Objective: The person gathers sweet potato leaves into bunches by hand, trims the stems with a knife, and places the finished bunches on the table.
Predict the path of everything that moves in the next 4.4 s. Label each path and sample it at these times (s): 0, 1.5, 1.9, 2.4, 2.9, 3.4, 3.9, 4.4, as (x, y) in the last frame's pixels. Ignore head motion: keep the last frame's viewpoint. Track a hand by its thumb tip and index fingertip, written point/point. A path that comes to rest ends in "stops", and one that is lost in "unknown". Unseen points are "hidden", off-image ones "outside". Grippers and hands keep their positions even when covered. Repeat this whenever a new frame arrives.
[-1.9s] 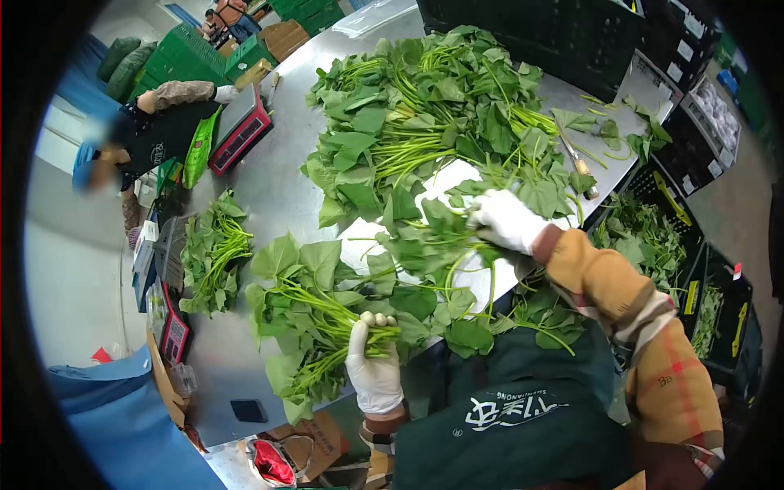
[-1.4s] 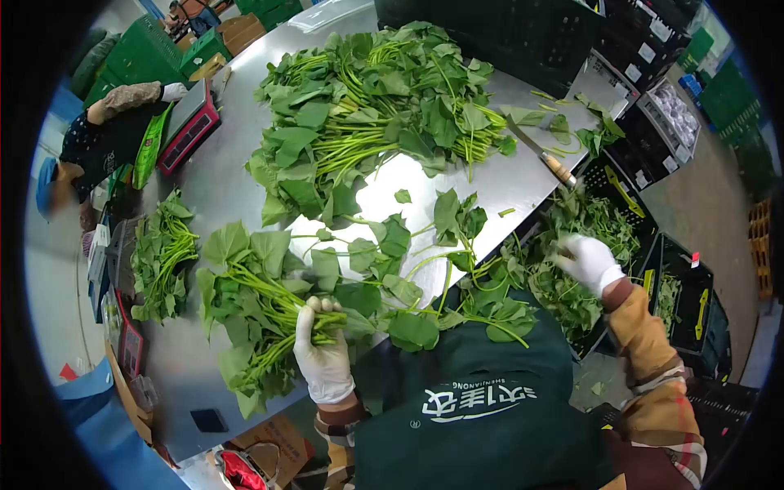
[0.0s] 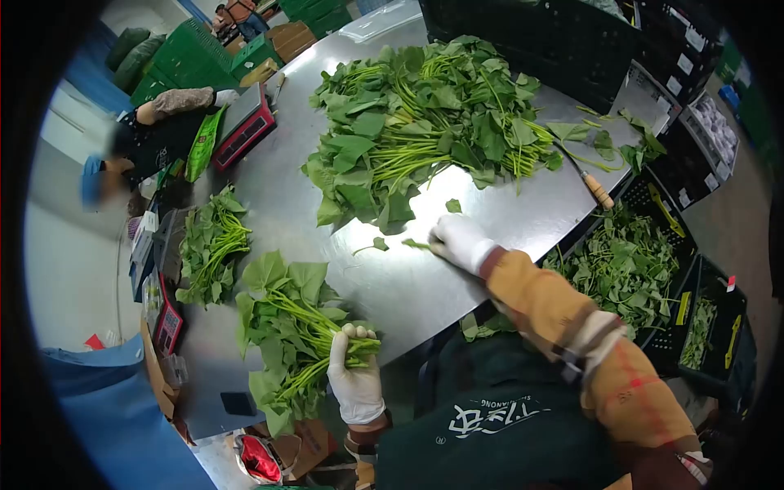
bunch of sweet potato leaves: (292, 333) (338, 300) (337, 298) (320, 302) (314, 295) (318, 292) (330, 307) (352, 311)
sweet potato sprig: hidden (405, 163) (363, 217) hidden hidden hidden hidden hidden
sweet potato sprig: hidden hidden hidden hidden (386, 164) (422, 189) (407, 198) (380, 233)
left hand: (339, 337)/(343, 331) (406, 303)/(404, 293) (423, 303)/(414, 283) (396, 297)/(385, 290) (384, 293)/(378, 290) (385, 294)/(385, 289) (398, 312)/(394, 304) (434, 318)/(424, 300)
right hand: (436, 244)/(439, 246) (447, 244)/(437, 248) (425, 294)/(415, 289) (410, 232)/(406, 226) (420, 163)/(422, 157) (463, 236)/(466, 237) (459, 257)/(457, 261) (443, 305)/(441, 305)

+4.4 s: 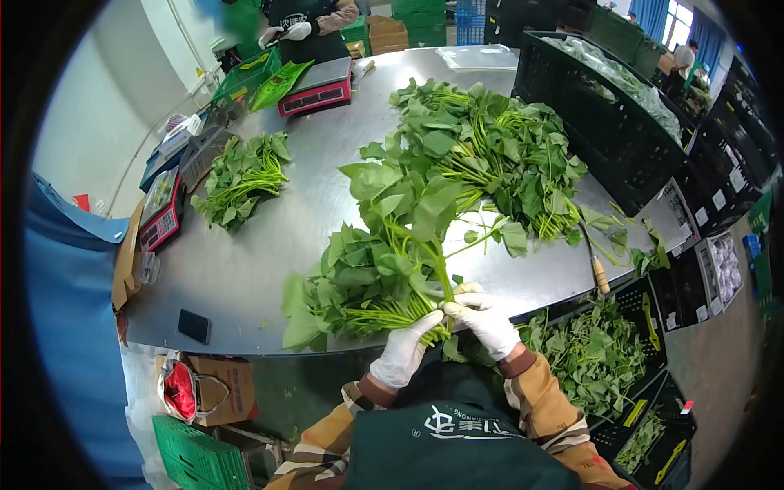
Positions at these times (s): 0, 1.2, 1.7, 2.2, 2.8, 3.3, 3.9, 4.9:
bunch of sweet potato leaves: (368, 282) (329, 273) (333, 274) (334, 272) (340, 272) (302, 267) (305, 266) (360, 254)
sweet potato sprig: hidden (450, 169) (476, 219) (477, 217) (412, 224) hidden hidden hidden
sweet potato sprig: hidden hidden hidden hidden hidden (440, 194) (418, 187) (410, 226)
left hand: (434, 317)/(432, 299) (386, 299)/(393, 293) (386, 297)/(393, 293) (385, 297)/(392, 292) (399, 288)/(412, 276) (351, 276)/(353, 268) (353, 277)/(354, 266) (415, 295)/(419, 280)
right hand: (449, 307)/(446, 308) (460, 185)/(458, 191) (486, 272)/(497, 269) (512, 252)/(510, 256) (439, 282)/(436, 280) (470, 201)/(471, 195) (469, 215)/(465, 220) (439, 313)/(436, 305)

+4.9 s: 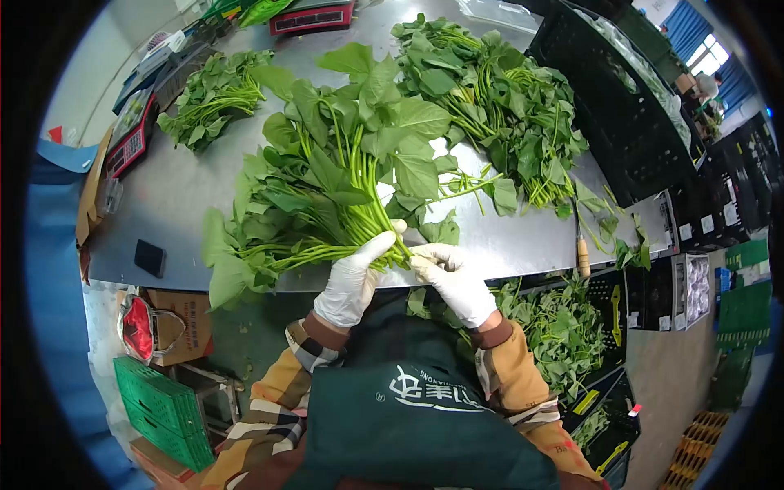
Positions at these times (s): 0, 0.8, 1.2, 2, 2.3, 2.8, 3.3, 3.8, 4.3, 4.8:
bunch of sweet potato leaves: (331, 184) (331, 177) (351, 184) (457, 184) (482, 199) (527, 213) (528, 202) (512, 175) (534, 187) (501, 181)
curved knife with wooden handle: (581, 235) (581, 235) (581, 235) (567, 274) (561, 286) (540, 276) (558, 240) (545, 236) stops
left hand: (388, 239)/(395, 223) (398, 237)/(411, 228) (406, 229)/(413, 218) (503, 200)/(506, 195) (531, 220)/(534, 216) (556, 240)/(561, 236) (545, 221)/(548, 215) (513, 205)/(522, 200) (521, 255)/(524, 235) (494, 240)/(498, 230)
right hand: (412, 265)/(410, 255) (425, 261)/(420, 260) (502, 297)/(498, 299) (561, 295)/(566, 289) (558, 309)/(571, 296) (552, 306)/(564, 293) (573, 258)/(585, 249) (555, 287)/(549, 281) (583, 260)/(587, 236) (595, 285)/(599, 273)

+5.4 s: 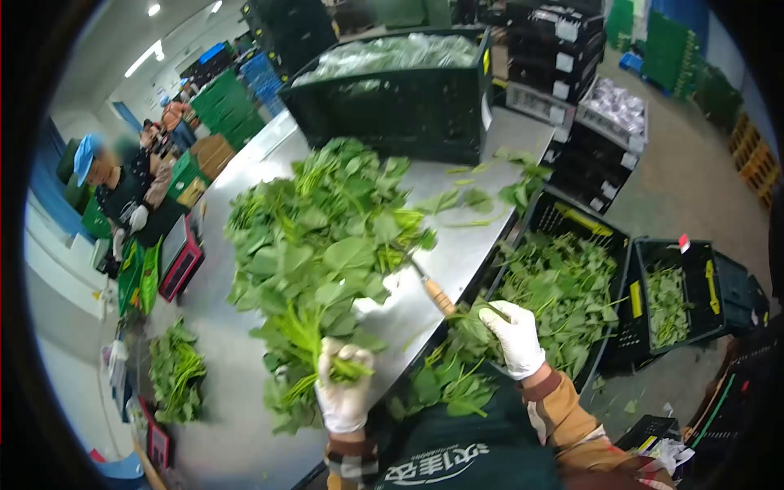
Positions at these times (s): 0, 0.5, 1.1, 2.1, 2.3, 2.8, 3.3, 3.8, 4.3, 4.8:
bunch of sweet potato leaves: (312, 312) (317, 341) (322, 357) (323, 355) (321, 354) (328, 361) (320, 365) (264, 388) (270, 386) (274, 385)
left hand: (323, 353)/(324, 346) (366, 356)/(373, 344) (380, 375)/(388, 366) (383, 386)/(382, 370) (381, 386)/(380, 371) (386, 387)/(390, 378) (376, 384)/(379, 373) (239, 403)/(240, 401) (255, 429)/(257, 428) (260, 436)/(262, 435)
right hand: (483, 315)/(480, 312) (438, 354)/(438, 330) (377, 363)/(389, 366) (365, 328)/(373, 327) (364, 326)/(366, 322) (378, 359)/(371, 336) (369, 366)/(369, 361) (510, 261)/(502, 256) (378, 353)/(373, 347) (376, 359)/(369, 354)

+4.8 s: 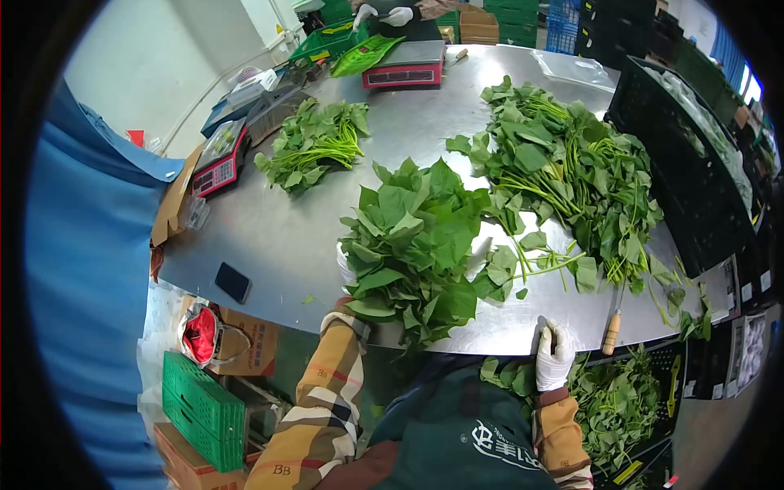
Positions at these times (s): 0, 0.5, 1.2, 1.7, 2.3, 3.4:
bunch of sweet potato leaves: (414, 245) (409, 246) (419, 247) (254, 241) (308, 151) (301, 176)
left hand: (349, 269)/(351, 270) (345, 270)/(348, 270) (347, 260)/(350, 260) (286, 224)/(289, 224) (347, 153)/(350, 154) (245, 253)/(229, 256)

